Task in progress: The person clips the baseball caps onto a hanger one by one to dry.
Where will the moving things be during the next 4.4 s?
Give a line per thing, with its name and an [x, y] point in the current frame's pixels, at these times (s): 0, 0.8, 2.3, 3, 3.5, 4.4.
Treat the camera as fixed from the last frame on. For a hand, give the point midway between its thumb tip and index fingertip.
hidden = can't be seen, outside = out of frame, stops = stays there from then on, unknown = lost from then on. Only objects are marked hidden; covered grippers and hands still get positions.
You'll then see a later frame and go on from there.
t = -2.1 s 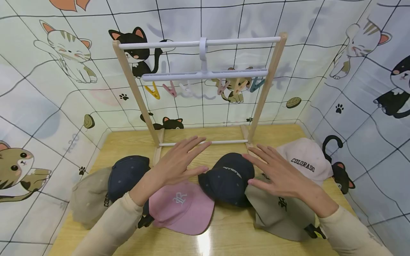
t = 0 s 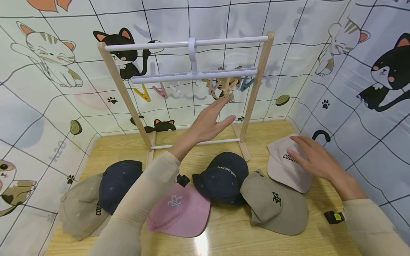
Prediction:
pale pink COLORADO cap: [290, 164] [290, 164] [293, 161] [293, 163] [296, 161] [299, 163]
left hand: [234, 106] [246, 92] [249, 82] [249, 83] [254, 84] [258, 90]
right hand: [292, 145] [293, 136] [296, 135] [299, 135] [299, 134] [304, 136]

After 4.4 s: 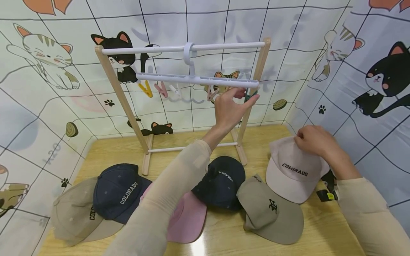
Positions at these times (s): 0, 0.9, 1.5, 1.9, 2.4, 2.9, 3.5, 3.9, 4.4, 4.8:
pale pink COLORADO cap: [295, 169] [277, 158] [273, 147] [268, 146] [264, 147] [261, 147] [255, 146] [250, 146] [246, 143] [242, 141]
white hanger with colored clips: [194, 80] [196, 80] [196, 80] [195, 81] [195, 81] [194, 80] [187, 81] [184, 81] stops
left hand: [255, 94] [257, 95] [259, 98] [259, 99] [257, 99] [255, 102] [250, 104] [248, 104] stops
right hand: [301, 141] [298, 138] [285, 134] [279, 131] [274, 131] [270, 129] [263, 128] [258, 125] [255, 122] [253, 122]

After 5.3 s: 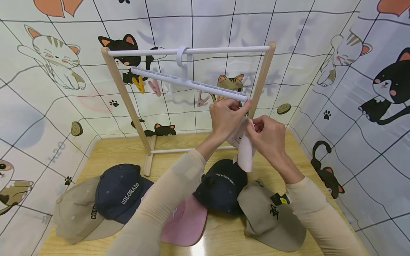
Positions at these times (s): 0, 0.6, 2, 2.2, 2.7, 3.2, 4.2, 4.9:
pale pink COLORADO cap: [243, 145] [242, 145] [242, 146] [242, 146] [242, 146] [240, 143] [231, 132] [229, 131]
left hand: [248, 107] [248, 107] [248, 108] [248, 108] [249, 108] [245, 107] [208, 109] [208, 113]
right hand: [254, 123] [252, 120] [252, 118] [251, 117] [250, 117] [249, 116] [243, 115] [241, 115]

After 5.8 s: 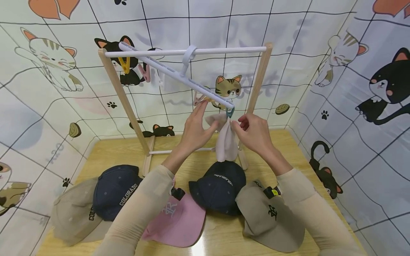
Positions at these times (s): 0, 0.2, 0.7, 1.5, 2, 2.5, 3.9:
left hand: [215, 110] [213, 107] [213, 106] [214, 101] [216, 101] [220, 103] [219, 105]
right hand: [239, 122] [241, 128] [247, 141] [256, 171] [254, 188] [248, 199] [252, 201]

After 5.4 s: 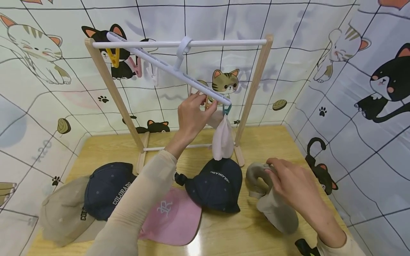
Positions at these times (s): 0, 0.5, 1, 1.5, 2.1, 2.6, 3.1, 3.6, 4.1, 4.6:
khaki cap with black R logo: [272, 198] [264, 182] [258, 171] [252, 168] [229, 160] [215, 151] [207, 142] stops
white hanger with colored clips: [174, 71] [175, 72] [175, 73] [175, 72] [179, 74] [181, 75] stops
right hand: [269, 168] [277, 161] [277, 152] [272, 145] [246, 139] [230, 131] [220, 122] [218, 121] [219, 120] [221, 119]

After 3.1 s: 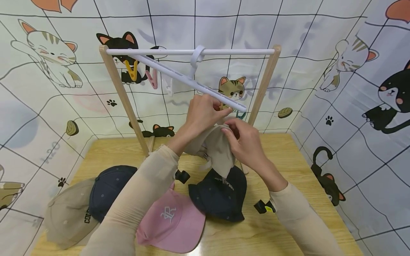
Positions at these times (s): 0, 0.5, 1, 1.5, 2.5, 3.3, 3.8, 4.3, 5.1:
khaki cap with black R logo: [214, 147] [213, 146] [213, 147] [212, 149] [207, 148] stops

